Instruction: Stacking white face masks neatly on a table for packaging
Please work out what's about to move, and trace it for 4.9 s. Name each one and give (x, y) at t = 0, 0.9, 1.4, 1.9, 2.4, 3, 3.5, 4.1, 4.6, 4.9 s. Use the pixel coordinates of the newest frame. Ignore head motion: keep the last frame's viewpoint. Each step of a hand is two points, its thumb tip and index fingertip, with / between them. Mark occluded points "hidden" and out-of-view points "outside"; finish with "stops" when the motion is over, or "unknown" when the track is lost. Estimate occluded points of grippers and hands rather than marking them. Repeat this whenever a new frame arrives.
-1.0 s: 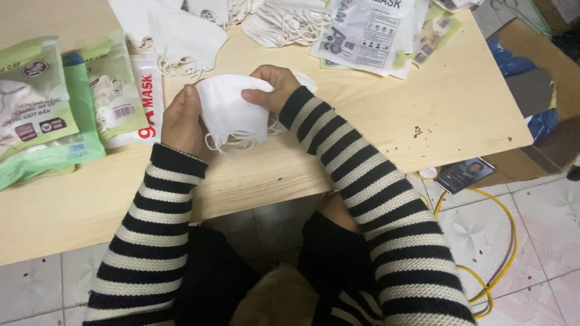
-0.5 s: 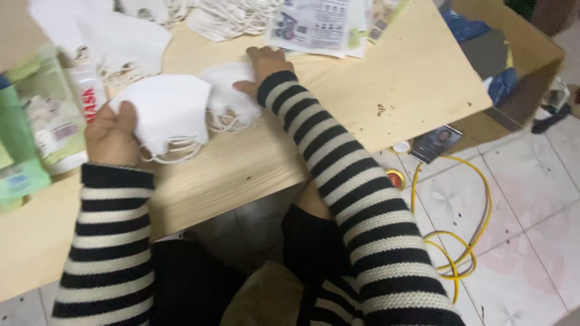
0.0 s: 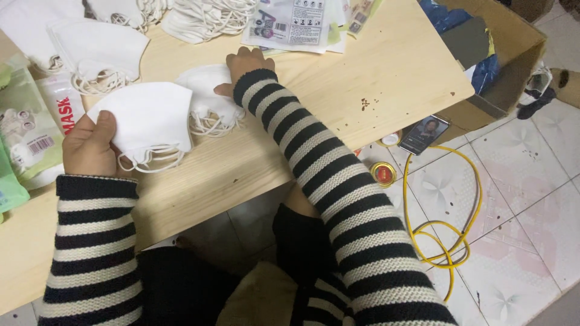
stack of white face masks: (148, 120) (137, 124) (150, 127) (152, 127) (155, 134) (156, 131) (135, 125) (160, 135) stops
white face mask: (208, 89) (194, 71) (167, 111) (170, 119) (171, 128) (161, 123) (138, 117) (162, 129) (158, 134) hidden
white face mask: hidden hidden hidden hidden hidden hidden (205, 87) (205, 87) (166, 71) (153, 115)
left hand: (111, 111)/(113, 99) (101, 113)/(106, 104) (112, 108)/(126, 105) (112, 111)/(123, 113) (118, 111)/(133, 110) (128, 117)/(123, 102) (102, 115)/(99, 98) (128, 125)/(119, 97) (118, 112)/(131, 112) (113, 107)/(129, 107)
right hand: (215, 89)/(234, 67) (218, 37)/(219, 38) (176, 75)/(181, 74) (168, 86)/(180, 76) (165, 91)/(179, 89) (173, 80)/(184, 84) (217, 103)/(227, 63) (219, 95)/(229, 68) (182, 71)/(193, 55) (158, 109)/(164, 91)

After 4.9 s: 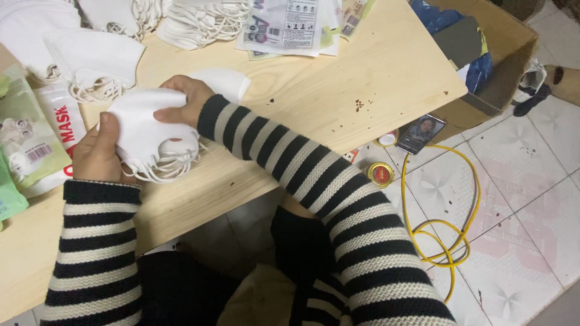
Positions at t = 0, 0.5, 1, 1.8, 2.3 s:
stack of white face masks: (154, 140) (168, 147) (176, 151) (171, 147) (171, 154)
white face mask: (150, 120) (170, 139) (178, 145) (171, 139) hidden
white face mask: (220, 84) (220, 84) (197, 94) (184, 88) (165, 126)
left hand: (111, 113)/(126, 113) (135, 127)/(148, 123) (142, 131)/(144, 124) (125, 126)/(135, 122) (117, 123)/(126, 116)
right hand: (154, 115)/(161, 96) (206, 98)/(216, 57) (223, 81)/(214, 71) (206, 63)/(205, 62) (170, 85)/(173, 83)

